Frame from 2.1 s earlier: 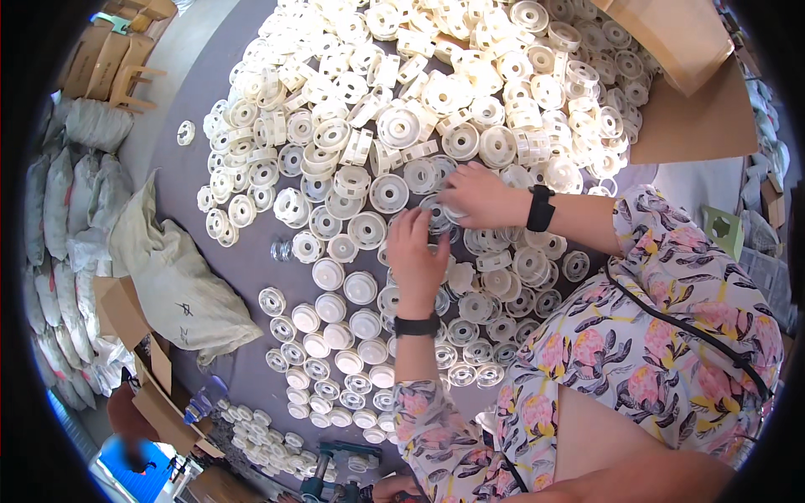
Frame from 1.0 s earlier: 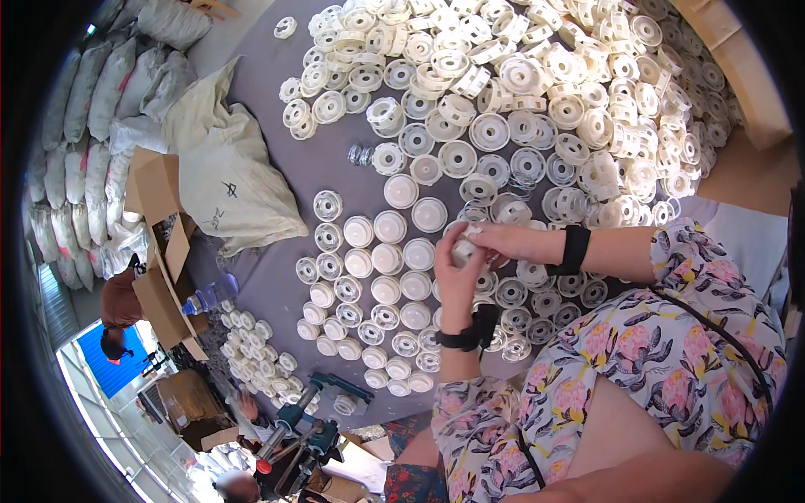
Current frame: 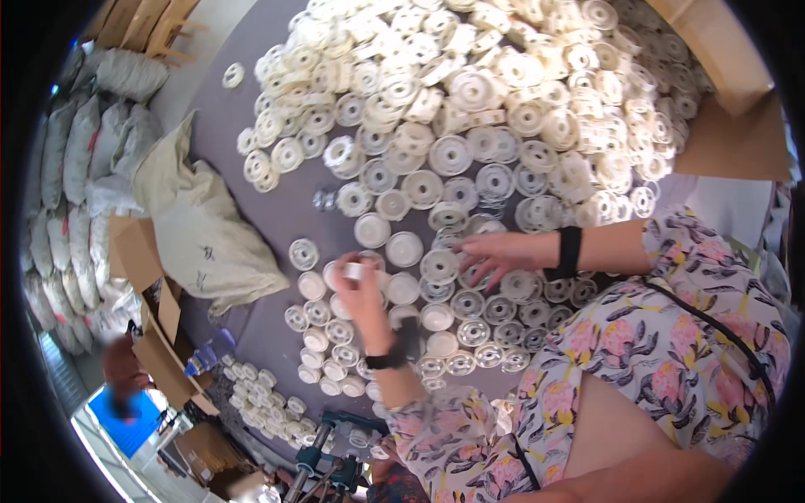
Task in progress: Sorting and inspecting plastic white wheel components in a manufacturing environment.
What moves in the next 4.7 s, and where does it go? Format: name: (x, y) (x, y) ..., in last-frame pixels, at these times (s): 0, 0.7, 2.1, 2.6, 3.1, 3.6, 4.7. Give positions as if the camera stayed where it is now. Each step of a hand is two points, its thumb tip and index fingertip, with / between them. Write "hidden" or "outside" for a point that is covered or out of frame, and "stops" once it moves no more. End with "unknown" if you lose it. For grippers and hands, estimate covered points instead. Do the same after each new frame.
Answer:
white plastic wheel cap: (353, 270) hidden (528, 345) (536, 351) stops
white plastic wheel cap: hidden hidden hidden (542, 284) (552, 325) (560, 330) (560, 330)
left hand: (376, 269)/(359, 260) (572, 252)/(561, 233) (529, 331)/(508, 338) (556, 285)/(533, 287) (554, 313)/(530, 313) (592, 296)/(574, 293) (501, 376)/(494, 373)
right hand: (463, 252)/(454, 254) (603, 168)/(589, 151) (558, 299)/(545, 290) (543, 277)/(531, 260) (568, 291)/(563, 287) (576, 281)/(568, 281) (584, 277)/(579, 280)

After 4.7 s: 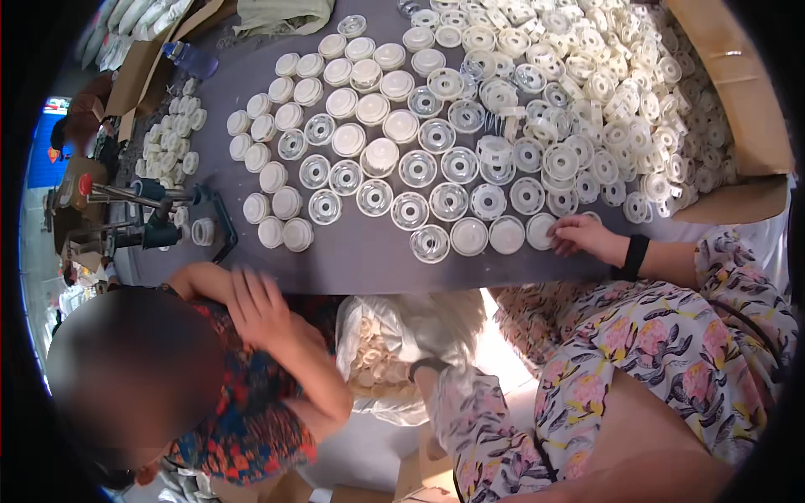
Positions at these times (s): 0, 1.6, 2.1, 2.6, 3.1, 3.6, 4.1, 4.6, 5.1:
white plastic wheel cap: hidden (501, 261) (413, 229) (418, 225) stops
white plastic wheel cap: hidden (477, 231) (469, 208) (472, 226) (429, 259) (435, 266) (458, 271) stops
left hand: (382, 329)/(377, 323) (510, 260)/(477, 245) (413, 229)/(394, 221) (461, 281)/(445, 270) (435, 282)/(418, 263) (476, 291)/(441, 269) (391, 321)/(357, 319) (326, 221)/(289, 203) (465, 330)/(430, 331)
right hand: (555, 232)/(547, 236) (476, 215)/(466, 215) (477, 187)/(467, 187) (473, 217)/(456, 212) (471, 256)/(454, 255) (479, 257)/(464, 258) (490, 245)/(478, 251) (484, 257)/(476, 264) (478, 262)/(465, 273)

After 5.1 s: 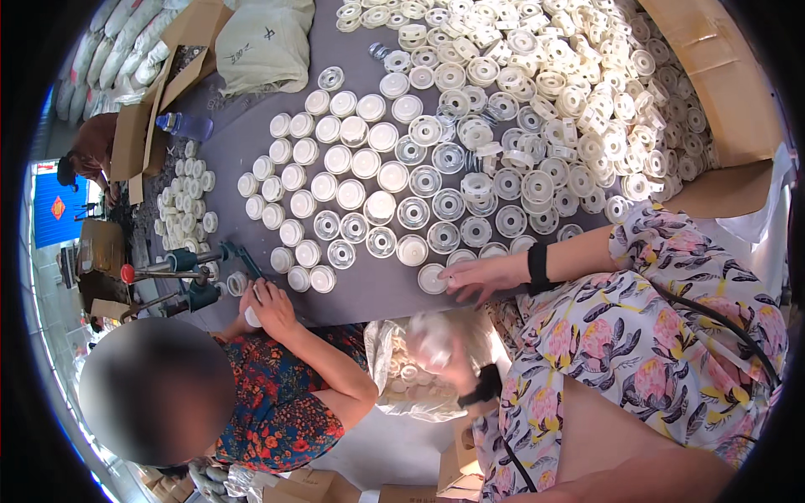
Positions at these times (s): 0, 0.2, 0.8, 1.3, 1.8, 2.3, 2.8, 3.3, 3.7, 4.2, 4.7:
stack of white plastic wheel caps: (430, 340) (479, 274) (484, 233) (483, 225) (485, 232) (487, 220) (491, 216) (499, 211) (496, 206) stops
white plastic wheel cap: hidden hidden (468, 211) (466, 202) (466, 208) (422, 191) (422, 184) (421, 182) (419, 184) (433, 187) (433, 187)
left hand: (453, 328)/(424, 330) (490, 270)/(466, 254) (409, 218)/(399, 218) (424, 237)/(403, 221) (473, 224)/(447, 197) (436, 212)/(412, 190) (436, 200)/(405, 181) (419, 189)/(399, 178) (425, 189)/(406, 174) (427, 195)/(404, 183) (481, 209)/(459, 186)
right hand: (452, 278)/(448, 286) (460, 240)/(452, 261) (475, 199)/(464, 222) (471, 190)/(460, 212) (470, 196)/(461, 219) (475, 192)/(456, 207) (481, 185)/(462, 198) (492, 182)/(475, 194) (491, 178)/(475, 189) (493, 171)/(476, 181) (492, 178)/(476, 188)

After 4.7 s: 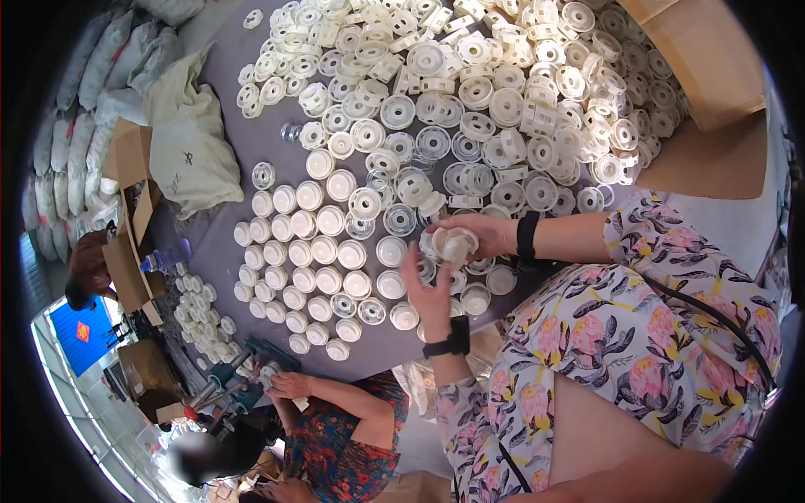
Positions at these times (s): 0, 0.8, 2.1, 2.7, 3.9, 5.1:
stack of white plastic wheel caps: (454, 245) (452, 253) (488, 277) (478, 273) hidden hidden
left hand: (441, 262)/(412, 248) (434, 270)/(412, 263) (421, 294)/(399, 295) (458, 294)/(432, 285) (383, 312)/(362, 315) (468, 317)/(455, 323)
right hand: (443, 224)/(432, 235) (443, 234)/(434, 244) (457, 271)/(455, 282) (452, 259)/(452, 275) (438, 277)/(439, 284) (458, 284)/(460, 285)

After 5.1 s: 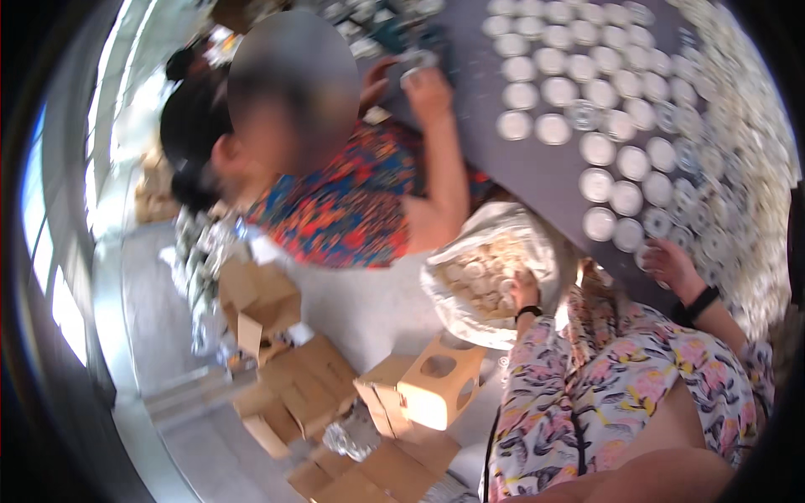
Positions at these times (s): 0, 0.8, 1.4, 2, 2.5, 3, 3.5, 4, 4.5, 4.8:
stack of white plastic wheel caps: hidden hidden hidden (633, 265) (679, 265) (690, 266) (681, 275) (699, 249) (706, 243) (708, 234)
white plastic wheel cap: hidden hidden hidden hidden hidden hidden (683, 238) (593, 126) (597, 124) (610, 126)
left hand: (542, 280)/(527, 269) (540, 276)/(532, 275) (538, 288)/(527, 284) (624, 283)/(625, 265) (685, 274)/(684, 246) (693, 247)/(682, 227) (683, 228)/(683, 218) (604, 137)/(585, 110) (604, 135)/(587, 112) (621, 142)/(611, 112)
right hand: (668, 240)/(655, 245) (680, 247)/(668, 249) (678, 253)/(667, 254) (656, 257)/(637, 249) (690, 244)/(673, 246) (699, 254)/(687, 241) (691, 265)/(677, 247) (706, 240)/(691, 226) (715, 234)/(702, 222) (718, 230)/(709, 219)

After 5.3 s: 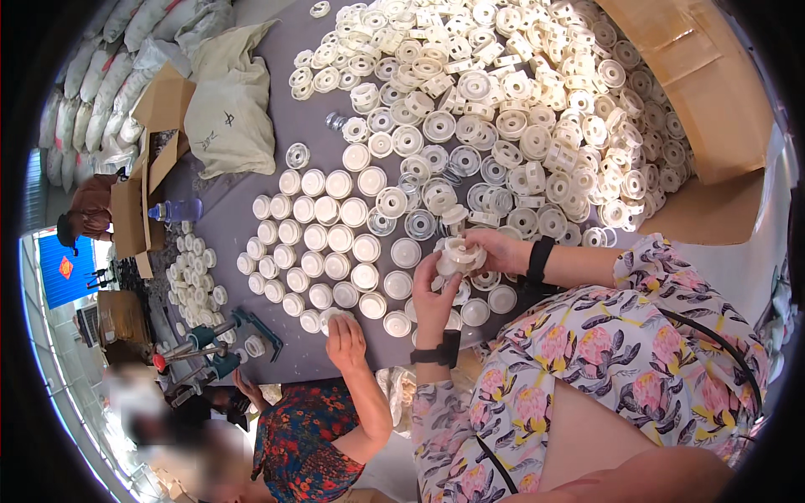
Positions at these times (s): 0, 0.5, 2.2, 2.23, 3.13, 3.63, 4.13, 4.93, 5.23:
stack of white plastic wheel caps: (463, 255) (469, 228) (476, 263) (475, 263) hidden hidden hidden hidden hidden
white plastic wheel cap: (445, 265) (376, 223) (383, 233) (383, 233) (383, 233) (383, 233) hidden hidden hidden
white plastic wheel cap: hidden hidden (414, 244) (413, 243) (407, 240) (414, 242) (399, 243) (398, 240) hidden
white plastic wheel cap: hidden hidden (464, 193) (464, 193) (464, 193) (464, 193) (464, 193) (452, 197) (423, 208)
left hand: (455, 273)/(436, 251) (386, 232)/(363, 221) (439, 249)/(410, 229) (434, 247)/(404, 229) (420, 250)/(397, 236) (424, 252)/(402, 233) (411, 250)/(388, 232) (432, 244)/(421, 231) (405, 222)/(391, 197)
right hand: (465, 244)/(455, 245) (470, 220)/(461, 218) (462, 244)/(457, 253) (463, 244)/(458, 253) (442, 247)/(425, 222) (473, 219)/(462, 205) (473, 219)/(465, 212) (450, 225)/(445, 208) (456, 227)/(450, 209)

